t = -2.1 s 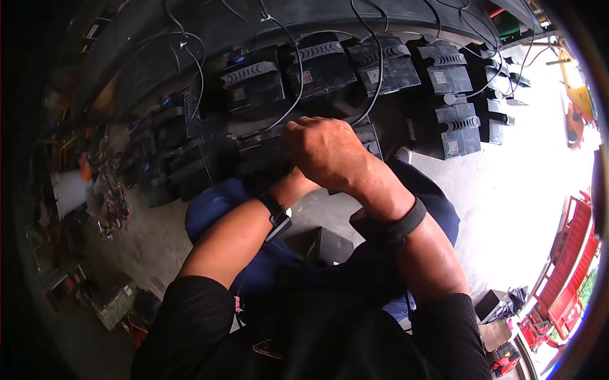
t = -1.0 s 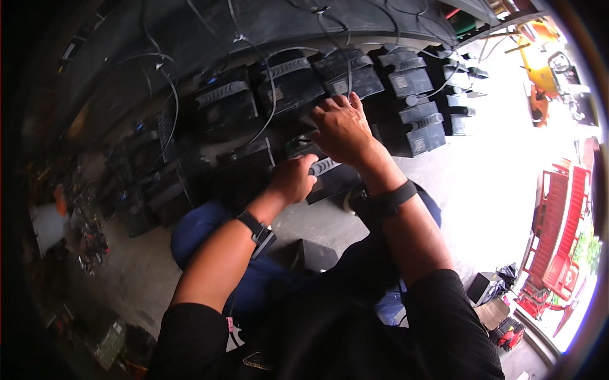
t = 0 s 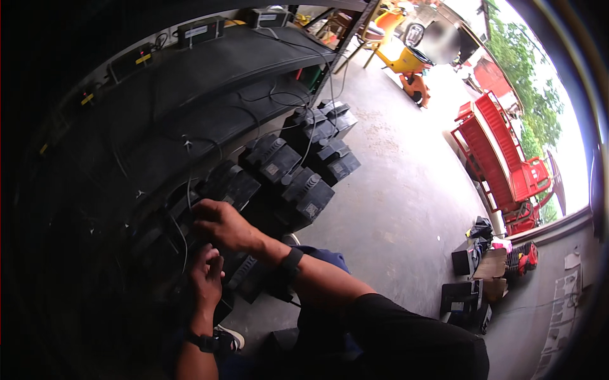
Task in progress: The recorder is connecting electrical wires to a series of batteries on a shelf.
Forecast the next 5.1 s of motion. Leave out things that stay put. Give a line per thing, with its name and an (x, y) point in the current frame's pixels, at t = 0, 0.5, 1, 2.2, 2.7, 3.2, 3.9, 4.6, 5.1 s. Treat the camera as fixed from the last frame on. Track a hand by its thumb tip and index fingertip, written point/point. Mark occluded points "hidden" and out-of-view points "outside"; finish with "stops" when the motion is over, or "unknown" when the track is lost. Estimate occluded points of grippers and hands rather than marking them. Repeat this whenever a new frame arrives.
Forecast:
black charging cable with knotted loop and white tie: (189, 176) (194, 161) (192, 161) (192, 172) (200, 161) (186, 164) (175, 171) (171, 185) (175, 177)
black charging cable with white tie: (173, 220) (173, 220) (173, 220) (173, 220) (173, 220) (174, 201) (164, 212) (162, 215) (171, 200)
left hand: (221, 259)/(211, 248) (225, 262)/(218, 256) (225, 262)/(224, 258) (221, 259)/(214, 252) (200, 263)/(185, 253) (194, 248)/(193, 258) (174, 249)/(180, 252) (177, 252)/(178, 250) (187, 248)/(188, 246)
right hand: (194, 226)/(191, 214) (194, 213)/(189, 203) (194, 212)/(191, 203) (200, 222)/(195, 207) (206, 210)/(201, 200) (212, 231)/(199, 216) (191, 235)/(190, 224) (190, 244)/(193, 232) (201, 235)/(202, 231)

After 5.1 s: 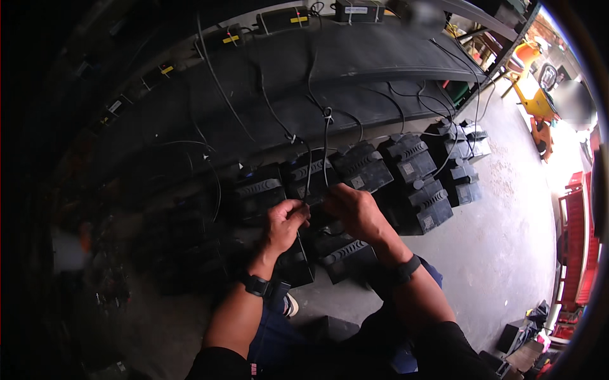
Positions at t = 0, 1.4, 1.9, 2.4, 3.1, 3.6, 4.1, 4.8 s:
black charging cable with knotted loop and white tie: (325, 141) (313, 145) (314, 146) (324, 144) (322, 146) (330, 145) (337, 144) (316, 145)
right hand: (330, 204)/(332, 200) (316, 221)/(317, 215) (325, 219)/(322, 210) (329, 210)/(328, 197) (328, 208)/(326, 197) (333, 205)/(335, 190) (336, 197)/(338, 188) (318, 212)/(315, 201)

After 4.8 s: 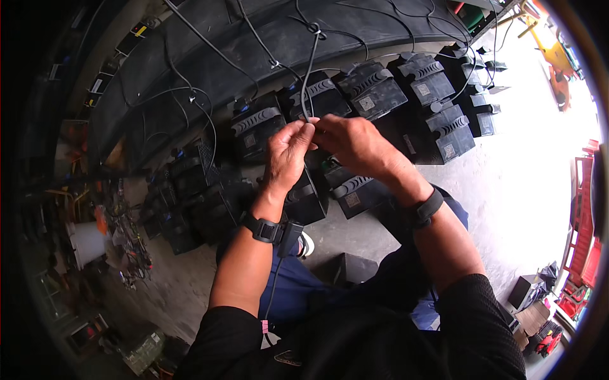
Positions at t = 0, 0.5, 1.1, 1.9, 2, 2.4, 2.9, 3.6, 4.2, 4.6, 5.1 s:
black charging cable with knotted loop and white tie: (310, 62) (301, 62) (293, 63) (304, 63) (304, 63) (305, 61) (306, 61) (306, 62) (306, 61) (318, 62) (350, 53)
black charging cable with white tie: (304, 85) (301, 87) (300, 86) (295, 82) (295, 83) (294, 82) (294, 82) (294, 82) (292, 81) (296, 87) (296, 88)
left hand: (310, 126)/(319, 125) (303, 123)/(314, 128) (306, 124)/(309, 134) (308, 123)/(309, 130) (309, 123)/(309, 131) (312, 125)/(312, 135) (315, 125)/(314, 137) (318, 129)/(316, 140) (316, 129)/(317, 132) (303, 127)/(299, 128) (308, 143)/(301, 140)
right hand: (321, 138)/(317, 126) (315, 146)/(314, 136) (319, 150)/(325, 144) (326, 147)/(334, 144) (326, 147)/(335, 144) (326, 148)/(335, 144) (325, 147)/(331, 141) (320, 146)/(329, 141) (327, 146)/(333, 141) (334, 134)/(340, 132) (354, 100)/(347, 88)

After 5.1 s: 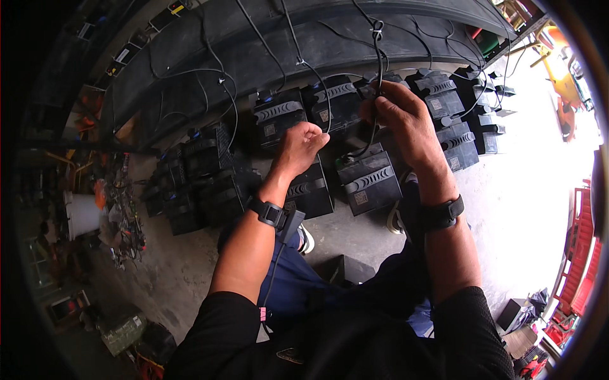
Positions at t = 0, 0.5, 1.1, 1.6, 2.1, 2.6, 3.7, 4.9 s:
black charging cable with knotted loop and white tie: (380, 59) (363, 55) (359, 58) (364, 57) (360, 62) (330, 60) (327, 62) (313, 64)
black charging cable with white tie: (324, 85) (325, 85) (322, 83) (325, 85) (337, 73) (335, 72) (330, 73) (340, 69)
left hand: (327, 137)/(321, 134) (327, 140)/(321, 136) (329, 143)/(320, 137) (333, 148)/(320, 138) (340, 137)/(336, 137) (332, 128)/(337, 137) (327, 118)/(330, 107) (289, 104)/(293, 106)
right hand: (379, 99)/(373, 90) (367, 101)/(361, 97) (368, 107)/(365, 100) (371, 102)/(367, 98) (364, 114)/(365, 102) (343, 128)/(343, 123) (338, 124)/(334, 120) (355, 109)/(357, 115)

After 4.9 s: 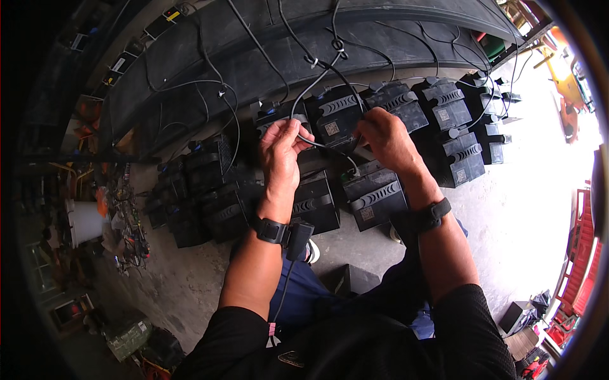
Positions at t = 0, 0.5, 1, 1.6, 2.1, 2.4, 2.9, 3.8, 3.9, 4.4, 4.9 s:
left hand: (293, 121)/(298, 123) (297, 120)/(302, 123) (309, 124)/(314, 127) (306, 125)/(309, 128) (304, 125)/(302, 115) (302, 125)/(299, 113) (300, 126)/(297, 115) (305, 135)/(296, 117) (307, 135)/(296, 118) (343, 167)/(342, 142) (332, 171)/(331, 153)
right hand: (363, 126)/(365, 131) (362, 127)/(361, 102) (360, 124)/(356, 98) (357, 123)/(351, 102) (340, 154)/(340, 138) (339, 169)/(340, 154) (345, 165)/(345, 150) (347, 158)/(349, 152) (347, 158)/(349, 152) (347, 159)/(347, 150) (350, 156)/(352, 147)

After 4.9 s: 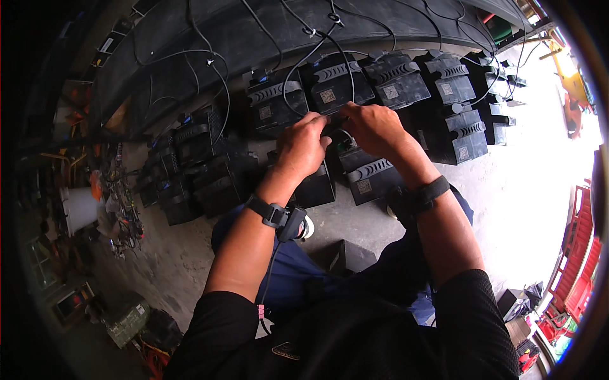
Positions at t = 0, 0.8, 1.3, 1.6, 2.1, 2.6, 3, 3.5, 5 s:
black charging cable with white tie: (344, 56) (341, 59) (344, 64) (342, 65) (340, 66) (341, 67) (336, 72) stops
left hand: (327, 140)/(327, 121) (316, 138)/(318, 128) (319, 137)/(317, 130) (317, 136)/(315, 129) (320, 137)/(317, 132) (325, 138)/(324, 132) (325, 137)/(323, 129) (319, 130)/(321, 127) (327, 124)/(320, 129)
right hand: (347, 124)/(349, 116) (338, 127)/(340, 116) (340, 126)/(340, 117) (335, 132)/(337, 119) (333, 128)/(337, 121) (332, 131)/(336, 121) (326, 126)/(328, 119) (322, 136)/(322, 118) (325, 145)/(325, 130)

